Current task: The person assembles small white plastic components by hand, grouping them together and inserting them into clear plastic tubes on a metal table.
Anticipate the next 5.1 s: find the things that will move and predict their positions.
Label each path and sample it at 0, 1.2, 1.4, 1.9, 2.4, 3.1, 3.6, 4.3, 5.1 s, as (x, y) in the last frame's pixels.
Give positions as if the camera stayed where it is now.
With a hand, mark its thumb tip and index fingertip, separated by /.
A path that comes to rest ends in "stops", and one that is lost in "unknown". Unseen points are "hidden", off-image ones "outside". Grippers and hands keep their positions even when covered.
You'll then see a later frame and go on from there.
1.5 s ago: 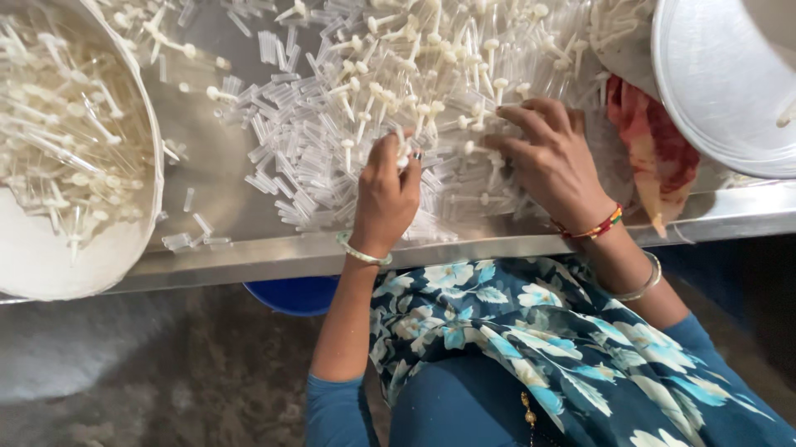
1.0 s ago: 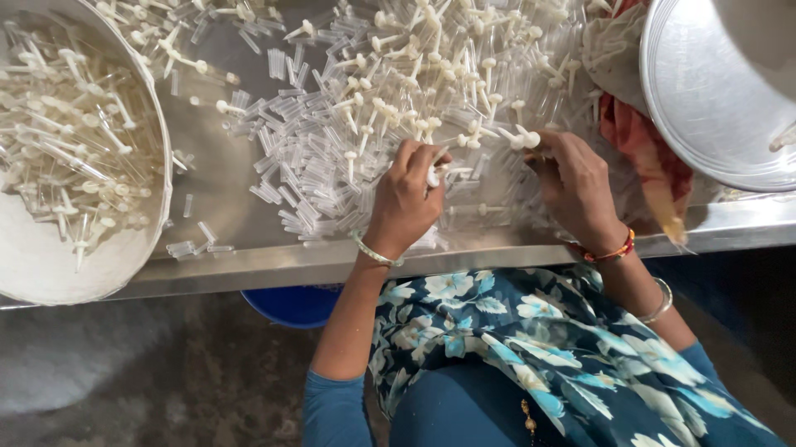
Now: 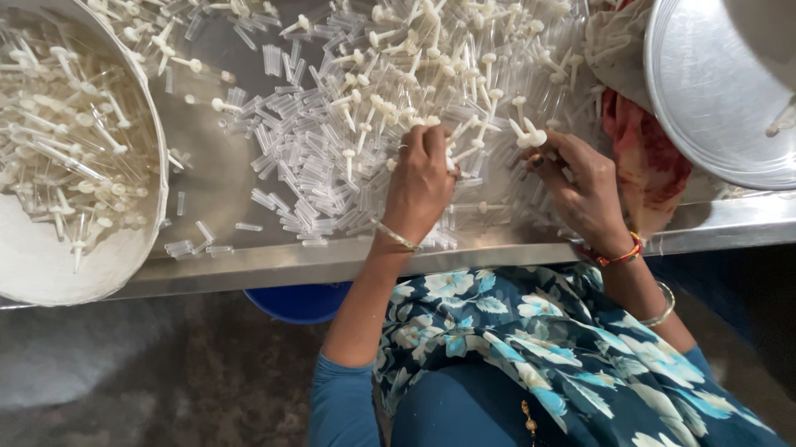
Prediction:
bunch of white-tipped plastic droppers: (449, 159) (476, 142) (465, 142) (435, 158) (472, 200) (450, 150) (443, 165) (449, 167) (440, 246)
small bunch of white-tipped droppers: (530, 137) (544, 111) (528, 124) hidden hidden hidden hidden hidden hidden
left hand: (449, 161)/(445, 136) (467, 139)/(473, 119) (480, 157)/(470, 122) (473, 169)/(449, 136) (468, 213)/(467, 166) (487, 165)/(469, 141) (441, 145)/(442, 135) (468, 189)/(458, 158) (459, 268)/(446, 226)
right hand: (534, 162)/(532, 139) (560, 140)/(563, 112) (539, 149)/(543, 123) (486, 196)/(481, 164) (523, 146)/(520, 126) (492, 178)/(487, 152) (517, 205)/(523, 174) (523, 200)/(545, 164) (536, 262)/(519, 164)

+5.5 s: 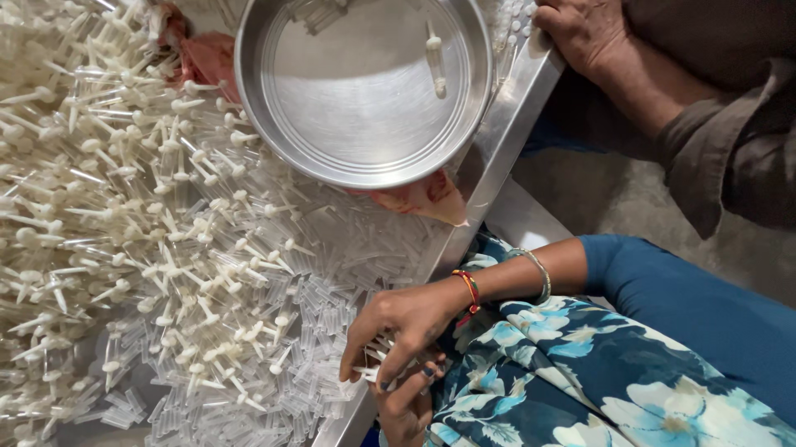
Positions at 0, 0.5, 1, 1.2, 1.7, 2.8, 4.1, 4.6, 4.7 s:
bunch of white-tipped plastic droppers: (377, 360) (371, 363) (351, 401) (332, 438) (344, 426) (341, 421) (345, 418) (407, 377) (403, 379)
left hand: (424, 373)/(420, 351) (419, 379)/(419, 362) (367, 367)/(353, 355) (337, 387)/(320, 379) (343, 380)/(322, 372) (353, 382)/(323, 377) (362, 377)/(320, 376) (446, 375)/(404, 340) (441, 373)/(399, 340)
right hand: (385, 385)/(349, 380) (381, 390)/(344, 383) (398, 341)/(363, 321) (497, 266)/(481, 253) (514, 2)/(513, 0) (518, 9)/(515, 6) (412, 321)/(388, 309) (432, 368)/(424, 347) (427, 367)/(421, 345)

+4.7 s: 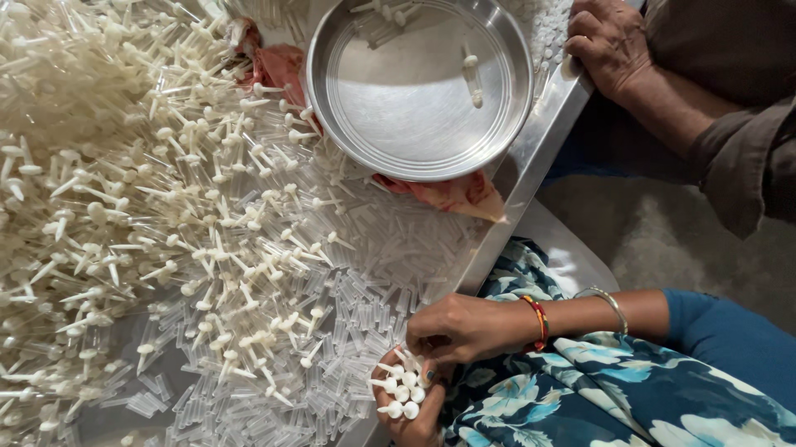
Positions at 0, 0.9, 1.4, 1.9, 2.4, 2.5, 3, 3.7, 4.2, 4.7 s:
bunch of white-tipped plastic droppers: (402, 387) (343, 417) (334, 394) (349, 368) (360, 392) (361, 397) (441, 374) (434, 377) (441, 376) (441, 373)
left hand: (439, 385)/(402, 349) (350, 373)/(315, 381) (350, 369)/(313, 380) (362, 346)/(326, 354) (371, 363)/(339, 378) (373, 367)/(343, 386) (463, 372)/(430, 352) (456, 368)/(424, 353) (463, 368)/(430, 351) (461, 364)/(430, 349)
right hand: (428, 370)/(424, 349) (397, 315)/(384, 297) (386, 297)/(376, 288) (401, 286)/(393, 280) (398, 295)/(386, 294) (401, 295)/(388, 296) (443, 339)/(422, 329) (426, 285)/(405, 260) (410, 281)/(396, 279) (431, 305)/(414, 303)

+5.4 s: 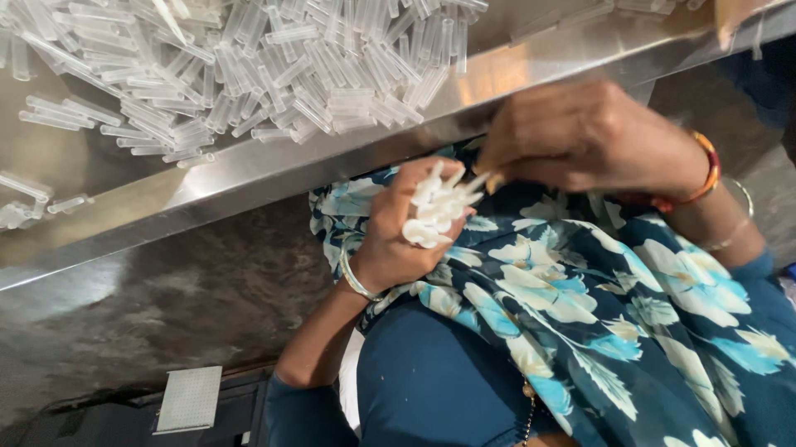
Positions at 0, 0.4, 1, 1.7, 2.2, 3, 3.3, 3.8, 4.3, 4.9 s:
bunch of white-tipped plastic droppers: (437, 207) (426, 195) (443, 209) (435, 206) (445, 210) (452, 207) (460, 208) (445, 199) (450, 204) (439, 197)
clear plastic cap tube: (479, 181) (469, 164) hidden hidden hidden hidden hidden hidden hidden hidden
clear plastic cap tube: hidden hidden hidden hidden hidden hidden hidden hidden (483, 154) (440, 160)
left hand: (464, 215)/(449, 166) (458, 208)/(440, 157) (461, 219)/(452, 158) (463, 217)/(445, 158) (469, 221)/(439, 131) (458, 227)/(447, 135) (457, 237)/(457, 134) (470, 214)/(435, 127) (464, 219)/(441, 128) (467, 217)/(415, 126)
right hand: (512, 167)/(494, 159) (515, 79)/(507, 70) (490, 215)/(506, 190) (513, 163)/(507, 145) (490, 168)/(488, 152) (517, 224)/(503, 187) (496, 205)/(504, 145) (482, 70)/(471, 69) (523, 146)/(508, 135) (474, 124)/(458, 97)

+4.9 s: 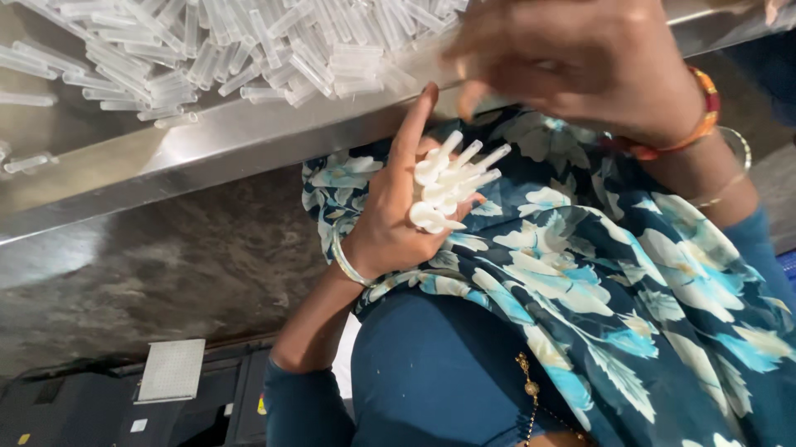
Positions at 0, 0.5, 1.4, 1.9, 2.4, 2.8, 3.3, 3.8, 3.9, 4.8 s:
bunch of white-tipped plastic droppers: (446, 184) (445, 189) (438, 177) (450, 182) (431, 168) (428, 175) (434, 171) (427, 156) (422, 160) (443, 162)
clear plastic cap tube: (449, 144) (452, 152) (443, 136) (437, 129) (431, 123) (429, 127) (440, 125) (424, 108) (419, 113) (449, 116)
left hand: (474, 206)/(424, 105) (465, 207)/(429, 107) (461, 198)/(403, 94) (463, 196)/(413, 87) (452, 190)/(385, 83) (457, 196)/(385, 87) (466, 199)/(390, 79) (454, 187)/(379, 80) (461, 179)/(375, 69) (466, 176)/(376, 82)
right hand: (489, 106)/(473, 74) (519, 117)/(509, 101) (507, 29)/outside (481, 203)/(474, 173) (513, 22)/(478, 3) (491, 171)/(486, 147) (468, 214)/(459, 182) (503, 19)/(521, 6) (501, 20)/(518, 10) (469, 214)/(487, 194)

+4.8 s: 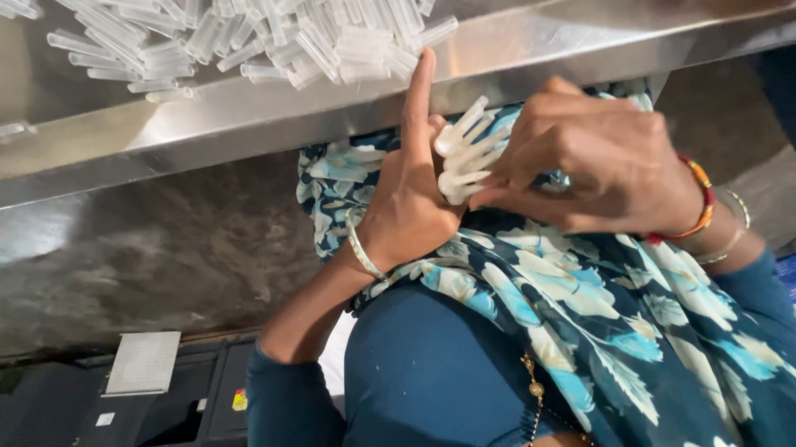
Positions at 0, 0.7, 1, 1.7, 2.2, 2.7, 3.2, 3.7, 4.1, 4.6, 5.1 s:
bunch of white-tipped plastic droppers: (464, 156) (457, 153) (470, 152) (128, 132) hidden hidden hidden hidden hidden hidden hidden
left hand: (482, 174)/(407, 67) (478, 172)/(404, 53) (473, 173)/(410, 67) (324, 118)/(183, 45) (79, 79)/outside outside unknown
right hand: (492, 210)/(515, 190) (552, 103)/(552, 87) (490, 187)/(490, 154) (647, 45)/(655, 38) (584, 54)/(605, 25) unknown

